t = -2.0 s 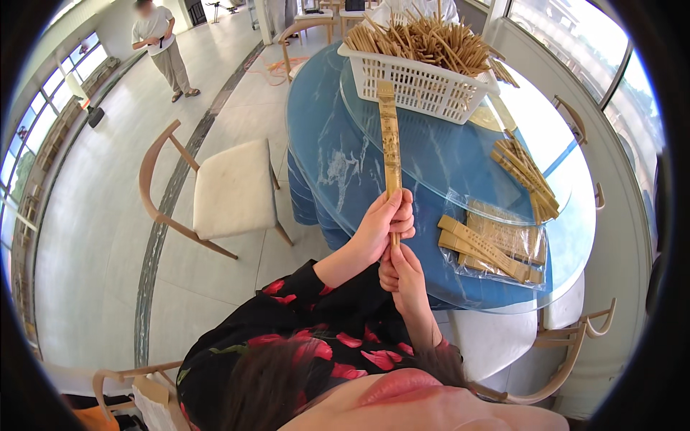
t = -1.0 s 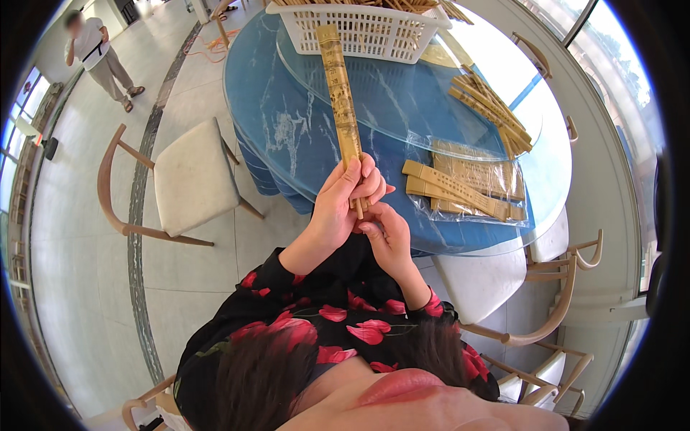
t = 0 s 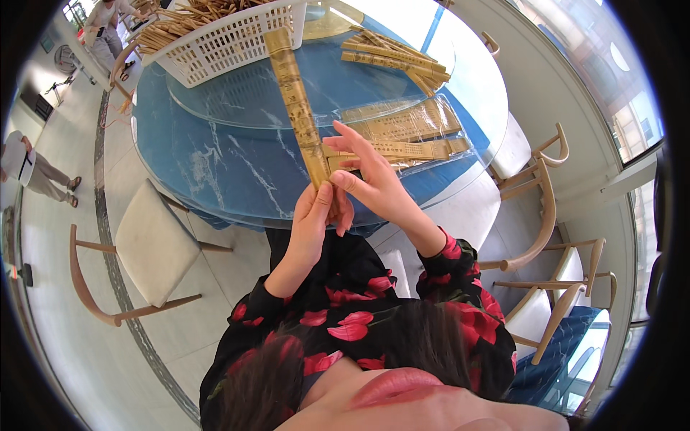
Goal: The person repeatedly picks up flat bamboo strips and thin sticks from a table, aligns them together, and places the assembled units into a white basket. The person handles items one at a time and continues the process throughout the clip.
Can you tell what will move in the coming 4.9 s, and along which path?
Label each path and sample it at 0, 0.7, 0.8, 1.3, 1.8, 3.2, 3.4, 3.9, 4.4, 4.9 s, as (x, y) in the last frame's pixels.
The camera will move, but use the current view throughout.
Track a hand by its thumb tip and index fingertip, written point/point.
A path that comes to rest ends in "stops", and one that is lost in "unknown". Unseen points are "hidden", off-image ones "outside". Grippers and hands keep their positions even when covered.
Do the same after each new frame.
gold paper chopstick sleeve: (299, 108) (387, 50) (388, 46) hidden hidden hidden hidden hidden hidden hidden
gold paper chopstick sleeve: (404, 150) (404, 150) (404, 150) (404, 150) (404, 150) (376, 145) (376, 146) (346, 119) (259, 169) (240, 162)
bunch of sleeved chopsticks: (397, 56) (390, 46) (390, 43) (403, 63) (397, 54) stops
left hand: (322, 180)/(340, 196) (312, 192)/(310, 183) (310, 194)/(311, 186) (313, 197)/(313, 187) (312, 185)/(313, 180) (332, 157)/(329, 142) (333, 156)/(330, 143) (287, 114)/(293, 106) (269, 130)/(281, 149) (267, 151)/(253, 126)
right hand: (330, 170)/(328, 145) (402, 69)/(398, 40) (401, 64)/(395, 37) (396, 64)/(396, 42) (393, 149)/(387, 137) (394, 148)/(389, 140) (394, 149)/(389, 142) (373, 120)/(372, 120) (301, 136)/(297, 139) (303, 113)/(288, 107)

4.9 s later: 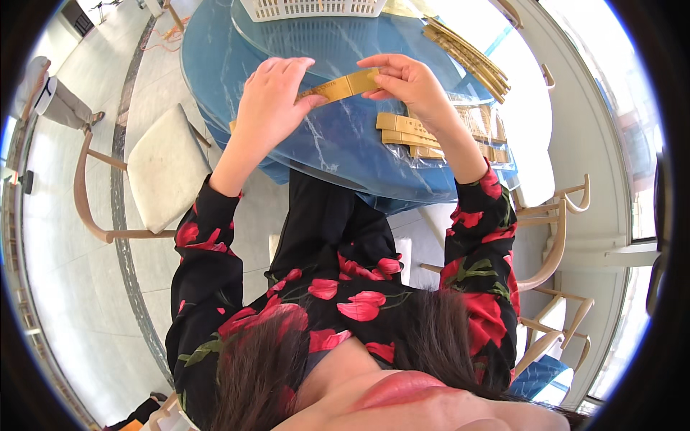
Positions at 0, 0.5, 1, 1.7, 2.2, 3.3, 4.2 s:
gold paper chopstick sleeve: (306, 98) (293, 106) (286, 113) (294, 111) (293, 114) (288, 126) (290, 127)
left hand: (327, 100)/(321, 72) (354, 122)/(357, 97) (352, 127)/(356, 103) (352, 130)/(355, 110) (354, 130)/(358, 109) (356, 131)/(358, 116) (359, 128)/(353, 117)
right hand: (375, 76)/(360, 66) (371, 108)/(363, 112) (365, 111)/(358, 118) (365, 116)/(360, 124) (362, 118)/(362, 121) (362, 60)/(357, 52) outside

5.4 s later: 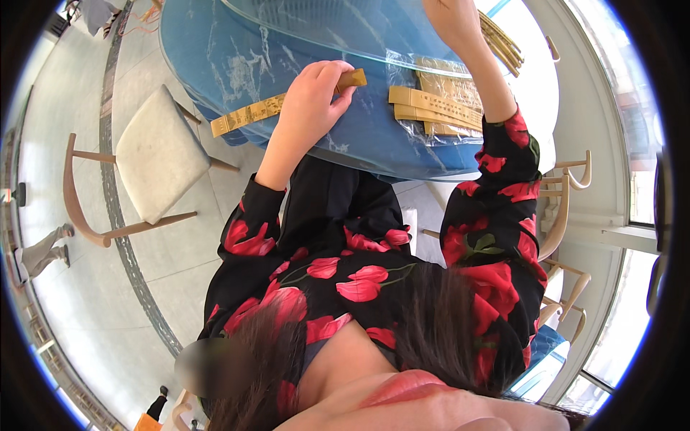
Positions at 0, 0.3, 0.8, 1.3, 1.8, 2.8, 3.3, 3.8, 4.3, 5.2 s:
gold paper chopstick sleeve: (278, 105) (281, 101) (289, 97) (287, 101) (285, 108) (312, 79) (314, 80) (305, 89) (310, 84) (348, 63)
pair of bamboo chopsticks: hidden (450, 86) (429, 110) (424, 105) (408, 106) (392, 139) (390, 145) (401, 137) (416, 155) (372, 181)
left hand: (349, 87)/(348, 69) (352, 86)/(352, 69) (354, 95)/(359, 77) (353, 98)/(360, 75) (357, 105)/(368, 82) (341, 101)/(349, 105) (358, 121)/(364, 103) (354, 111)/(359, 99) (355, 110)/(362, 97) (353, 111)/(353, 108)
right hand: outside (413, 76)/(406, 72) (401, 92)/(388, 90) (381, 87)/(380, 91) (367, 96)/(372, 96) (367, 113)/(367, 111) (366, 115)/(365, 121) (374, 109)/(368, 116) (387, 130)/(367, 139) (369, 127)/(360, 100)

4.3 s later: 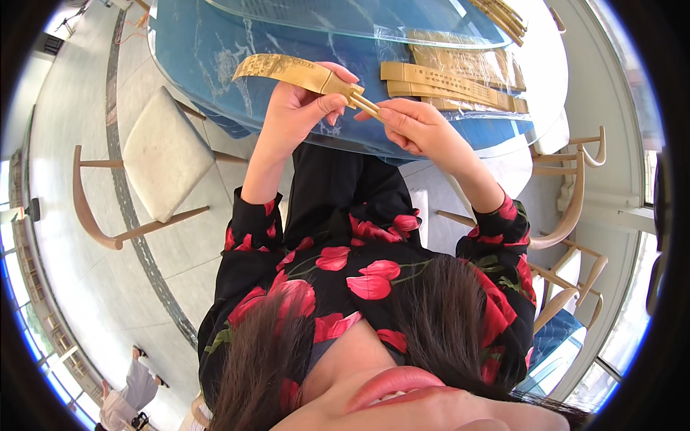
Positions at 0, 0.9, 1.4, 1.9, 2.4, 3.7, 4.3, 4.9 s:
gold paper chopstick sleeve: (293, 70) (333, 44) (338, 55) (345, 84) (330, 54) (302, 92) (313, 69) (336, 45)
pair of bamboo chopsticks: (415, 135) (371, 165) (366, 178) (370, 172) (373, 169) (345, 196) (357, 184) hidden
left hand: (343, 92)/(350, 78) (344, 93)/(344, 90) (341, 120)/(338, 123) (353, 149)/(348, 152) (351, 136)/(346, 138) (256, 23)/outside (298, 66)/(338, 78) (369, 95)/(382, 82)
right hand: (380, 110)/(362, 121) (362, 108)/(352, 81) (371, 167)/(345, 156) (374, 179)/(362, 199) (386, 220)/(380, 236) (353, 225)/(352, 235) (349, 173)/(349, 173) (384, 122)/(378, 98)

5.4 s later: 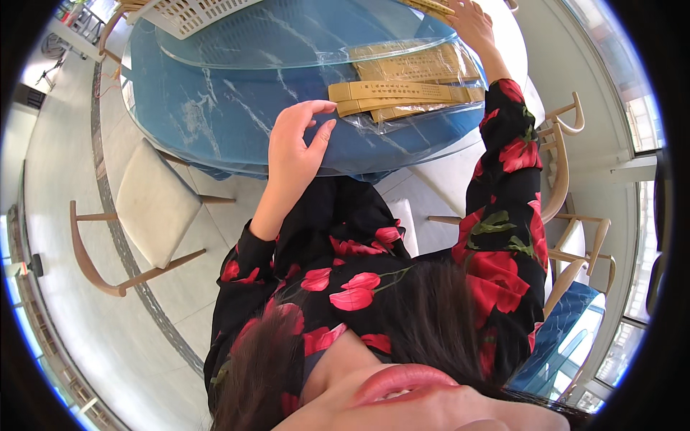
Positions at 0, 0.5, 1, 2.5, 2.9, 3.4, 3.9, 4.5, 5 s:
gold paper chopstick sleeve: (401, 91) (401, 91) hidden (403, 83) (412, 86) (301, 28) (292, 66) stops
pair of bamboo chopsticks: hidden hidden hidden (315, 8) (383, 17) (414, 100) (333, 149) (330, 146) (337, 147)
left hand: (333, 122)/(331, 104) (347, 100)/(350, 97) (346, 98)/(347, 93) (342, 94)/(351, 85) (341, 87)/(345, 82) (285, 83)/(291, 79) (291, 125)/(285, 110) (289, 122)/(287, 116) (290, 119)/(284, 121)
right hand: (449, 9)/outside (352, 18)/(337, 3) outside outside outside (385, 38)/(378, 52) (292, 94)/(300, 96) (297, 95)/(304, 98) (296, 113)/(297, 110)

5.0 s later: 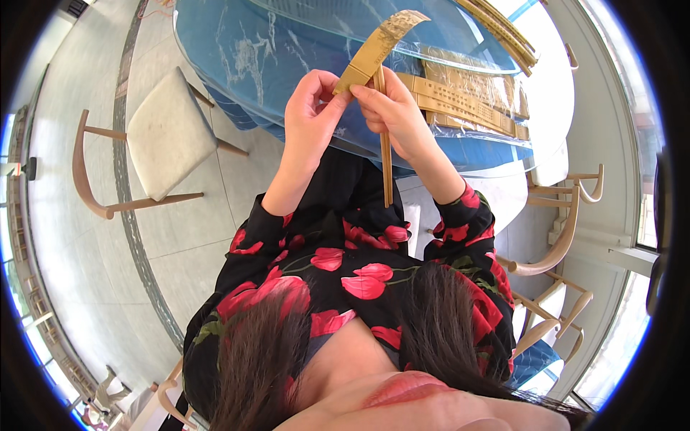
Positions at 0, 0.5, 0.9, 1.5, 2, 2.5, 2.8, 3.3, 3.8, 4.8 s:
gold paper chopstick sleeve: (379, 41) (352, 26) (357, 26) (362, 34) (357, 36) (360, 36) (331, 37) (349, 43) (327, 43) (344, 53)
pair of bamboo chopsticks: (384, 131) (374, 139) (377, 141) (391, 164) (388, 163) (387, 164) (385, 168) (376, 175) (369, 181) (365, 181)
left hand: (347, 89)/(341, 89) (349, 90)/(346, 88) (349, 92)/(341, 85) (348, 107)/(348, 95) (340, 99)/(339, 91) (342, 99)/(340, 94) (347, 105)/(347, 101) (318, 56)/(357, 59) (337, 59)/(369, 74) (343, 95)/(370, 108)
right hand: (356, 85)/(356, 83) (358, 95)/(361, 98) (361, 97)/(362, 103) (375, 109)/(353, 110) (369, 115)/(353, 94) (367, 116)/(352, 93) (368, 114)/(350, 95) (368, 121)/(355, 99) (359, 126)/(356, 122) (358, 126)/(352, 105)

